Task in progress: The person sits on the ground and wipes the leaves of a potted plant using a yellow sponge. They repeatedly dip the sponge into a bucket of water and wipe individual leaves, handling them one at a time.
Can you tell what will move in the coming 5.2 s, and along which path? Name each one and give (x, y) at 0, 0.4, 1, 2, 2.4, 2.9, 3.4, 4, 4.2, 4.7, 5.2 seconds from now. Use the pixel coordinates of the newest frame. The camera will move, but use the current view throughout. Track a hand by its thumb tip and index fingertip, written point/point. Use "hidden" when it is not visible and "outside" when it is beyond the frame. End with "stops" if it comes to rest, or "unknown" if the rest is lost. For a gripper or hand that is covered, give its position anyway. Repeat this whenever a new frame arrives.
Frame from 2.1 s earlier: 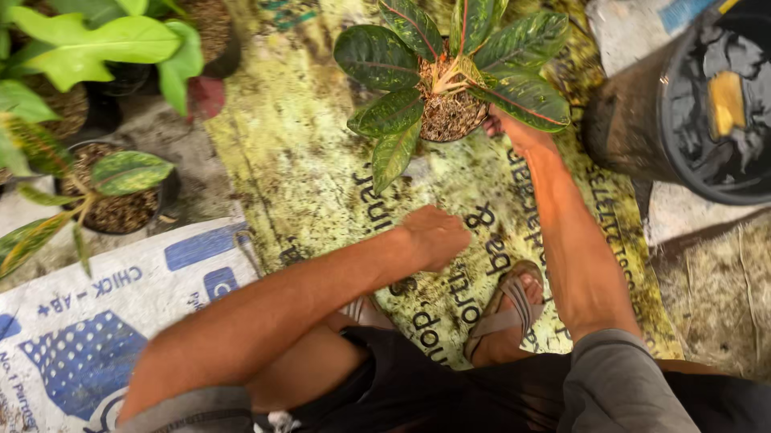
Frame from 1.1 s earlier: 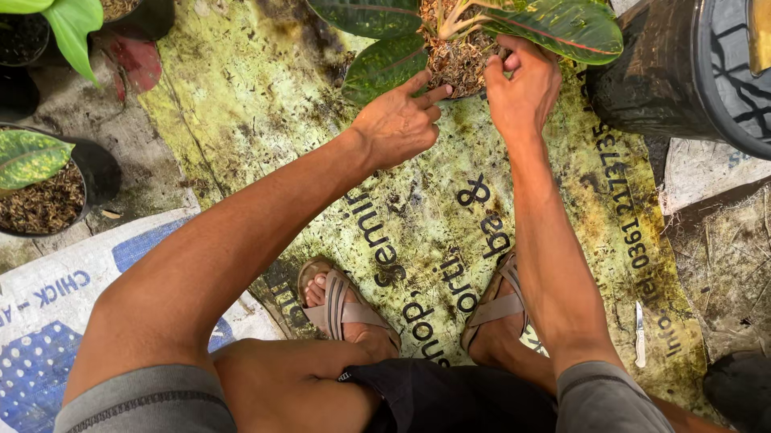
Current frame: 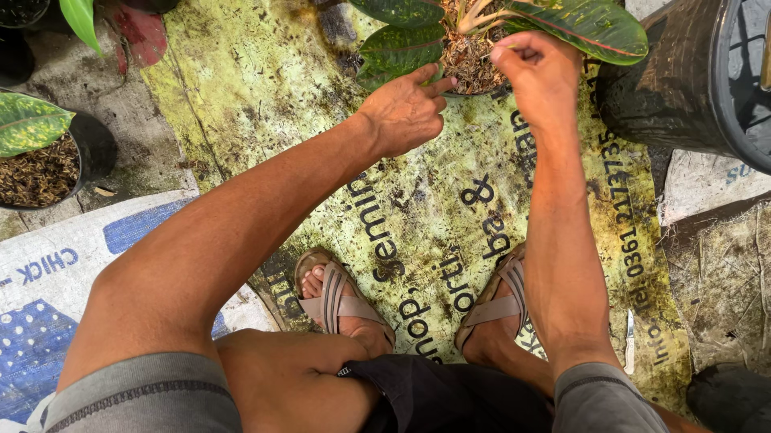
yellow sponge: (767, 63) (767, 63) (767, 63) (767, 63) (767, 63) (767, 63) (767, 63) (758, 68) (754, 70) (737, 79) (466, 75)
potted plant with red-veined green leaves: (477, 36) (478, 34) (475, 23) (475, 23) (475, 23) (475, 23) (475, 23) (475, 23) (475, 23) (455, 4) (476, 4)
left hand: (396, 124)/(396, 124) (401, 124)/(402, 124) (403, 103)/(412, 99) (451, 153)/(462, 154) (438, 198)/(423, 200) (441, 218)/(426, 223) (412, 209)/(426, 207) (339, 152)/(342, 150) (327, 107)/(342, 113) (392, 100)/(399, 66) (414, 118)/(413, 57)
right hand: (497, 52)/(499, 48) (482, 44)/(489, 36) (525, 46)/(528, 43) outside outside outside outside (722, 57)/(746, 12) (725, 36)/outside (719, 76)/(693, 38) (475, 81)/(461, 61)

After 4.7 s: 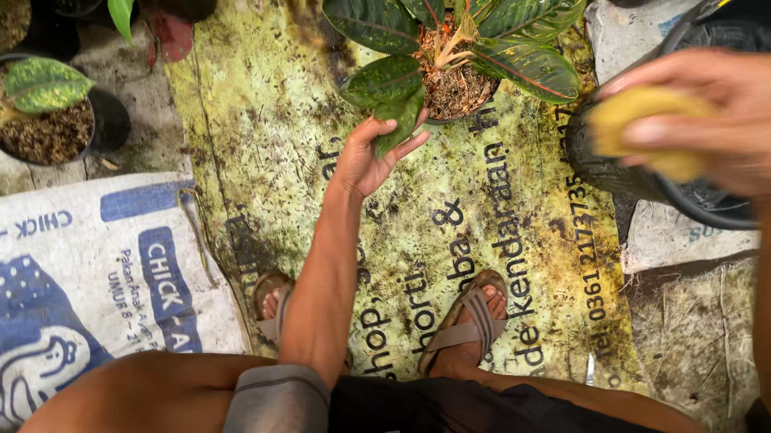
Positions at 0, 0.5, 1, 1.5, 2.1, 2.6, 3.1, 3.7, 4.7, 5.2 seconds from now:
yellow sponge: (644, 130) (455, 113) (434, 119) (415, 124) (409, 121) (404, 119) (403, 119) (408, 116) (460, 211) (451, 129)
potted plant with red-veined green leaves: (453, 65) (471, 69) (472, 66) (474, 72) (471, 70) (465, 67) (464, 69) (461, 68) (464, 79) (470, 77)
left hand: (395, 124)/(405, 102) (411, 144)/(417, 100) (413, 150)/(414, 108) (409, 141)/(406, 111) (408, 137)/(414, 105) (381, 111)/(412, 100) (362, 105)/(408, 94) (341, 108)/(412, 90) (410, 165)/(411, 131) (417, 116)/(414, 117)
right hand: (630, 125)/(615, 100) (461, 118)/(452, 103) (433, 115)/(430, 104) (427, 136)/(420, 123) (433, 115)/(430, 110) (428, 126)/(412, 121) (433, 135)/(411, 114) (422, 127)/(408, 122) (463, 198)/(455, 194) (455, 121)/(448, 115)

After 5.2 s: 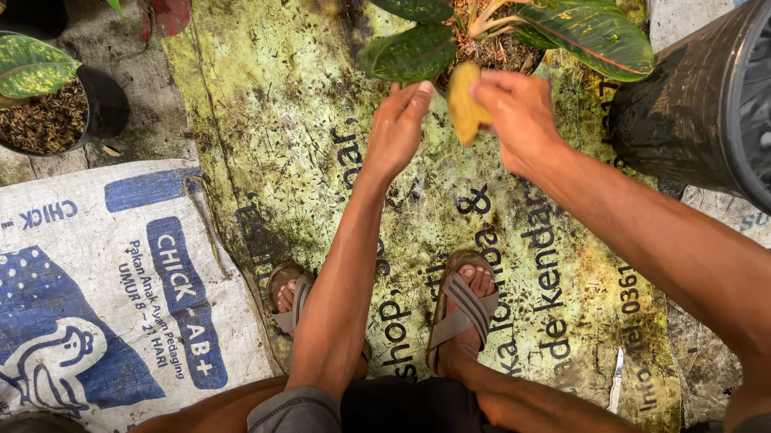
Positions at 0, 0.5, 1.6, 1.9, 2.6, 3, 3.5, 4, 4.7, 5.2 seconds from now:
yellow sponge: (465, 103) (460, 99) (417, 100) (437, 79) (437, 85) (418, 117) (399, 111) (392, 163) (497, 176) (535, 196)
potted plant with red-veined green leaves: (492, 36) (486, 35) (483, 38) (481, 37) (481, 39) (484, 40) (482, 36) (480, 40) (487, 41) (521, 23)
left hand: (424, 88)/(423, 88) (406, 84)/(420, 82) (393, 86)/(413, 82) (391, 87)/(410, 81) (391, 87)/(413, 82) (390, 87)/(412, 82) (359, 74)/(426, 69) (355, 84)/(412, 75) (421, 83)/(428, 83) (460, 114)/(475, 105)
right hand: (469, 94)/(462, 86) (451, 96)/(447, 81) (430, 111)/(425, 98) (448, 89)/(446, 77) (453, 90)/(447, 80) (439, 123)/(430, 111) (419, 127)/(406, 106) (416, 174)/(402, 160) (515, 182)/(506, 169) (540, 185)/(527, 183)

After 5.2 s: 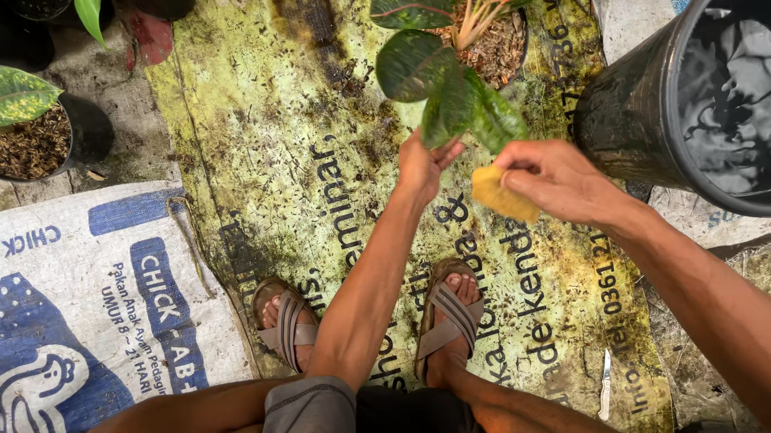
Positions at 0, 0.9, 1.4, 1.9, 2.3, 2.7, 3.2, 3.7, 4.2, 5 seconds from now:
yellow sponge: (501, 194) (451, 107) (442, 101) (439, 108) hidden hidden hidden (439, 127) (428, 139) (543, 216)
potted plant with red-veined green leaves: (477, 38) (472, 37) (471, 35) (468, 37) (468, 41) stops
left hand: (429, 124)/(443, 115) (445, 121)/(449, 106) (450, 126)/(445, 92) (448, 129)/(448, 101) (445, 138)/(447, 92) (421, 115)/(438, 91) (406, 102)/(444, 90) (383, 92)/(448, 82) (390, 98)/(441, 92) (434, 122)/(438, 115)
right hand: (505, 182)/(494, 182) (472, 105)/(470, 108) (458, 96)/(453, 97) (468, 110)/(453, 110) (475, 133)/(454, 125) (472, 126)/(447, 119) (474, 114)/(453, 112) (474, 126)/(447, 120) (457, 144)/(436, 134) (539, 215)/(536, 216)

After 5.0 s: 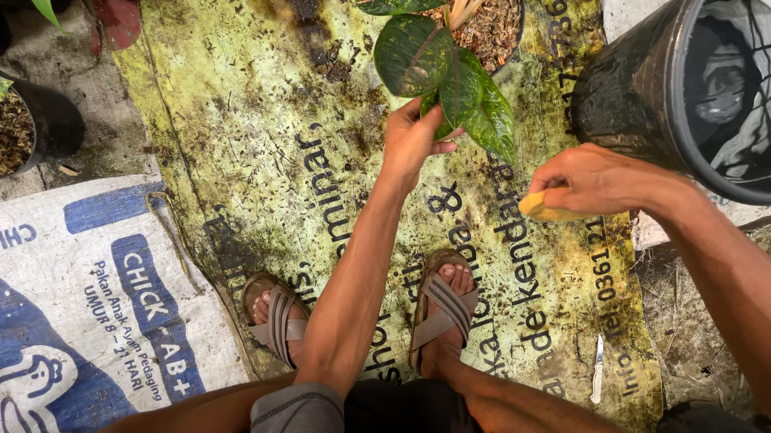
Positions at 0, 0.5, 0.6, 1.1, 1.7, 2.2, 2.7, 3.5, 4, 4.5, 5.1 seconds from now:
yellow sponge: (545, 207) (487, 175) (484, 165) (468, 148) (459, 121) (456, 91) (464, 84) (458, 107) (442, 107) (454, 146) (488, 72)
left hand: (435, 107)/(439, 100) (444, 117)/(431, 93) (451, 131)/(428, 85) (446, 118)/(452, 98) (452, 88)/(454, 79) (433, 77)/(435, 82) (434, 83)/(437, 74) (417, 61)/(428, 56) (431, 63)/(440, 67) (433, 74)/(432, 103) (455, 93)/(461, 79)
right hand: (541, 206)/(537, 207) (499, 157)/(495, 155) (495, 144)/(485, 139) (480, 140)/(476, 126) (466, 102)/(468, 80) (470, 81)/(459, 60) (478, 81)/(465, 57) (471, 103)/(459, 88) (454, 96)/(439, 79) (470, 139)/(453, 126) (491, 88)/(486, 61)

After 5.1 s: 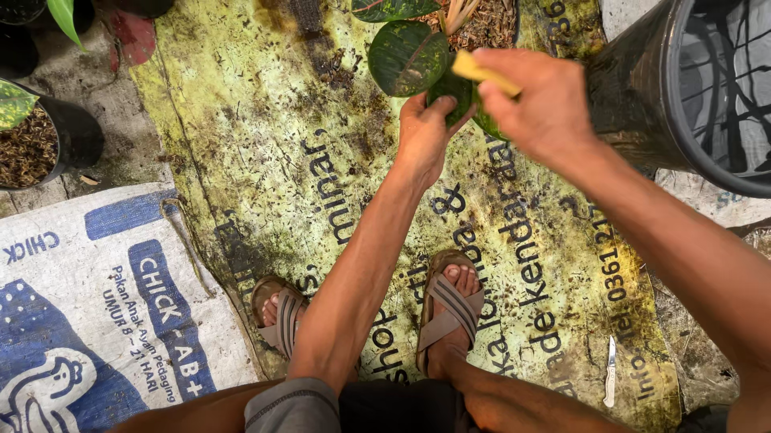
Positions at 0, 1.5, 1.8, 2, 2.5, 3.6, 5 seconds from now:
yellow sponge: (482, 73) (521, 105) outside (726, 71) (601, 59) (426, 100) (438, 104)
left hand: (453, 95)/(459, 81) (447, 104)/(452, 74) (460, 120)/(464, 80) (454, 115)/(462, 72) (464, 112)/(456, 66) (401, 83)/(433, 69) (389, 75)/(442, 59)
right hand: (486, 89)/(479, 62) (555, 111)/(544, 97) outside outside (618, 82)/(583, 72) (444, 105)/(423, 96) (466, 121)/(458, 111)

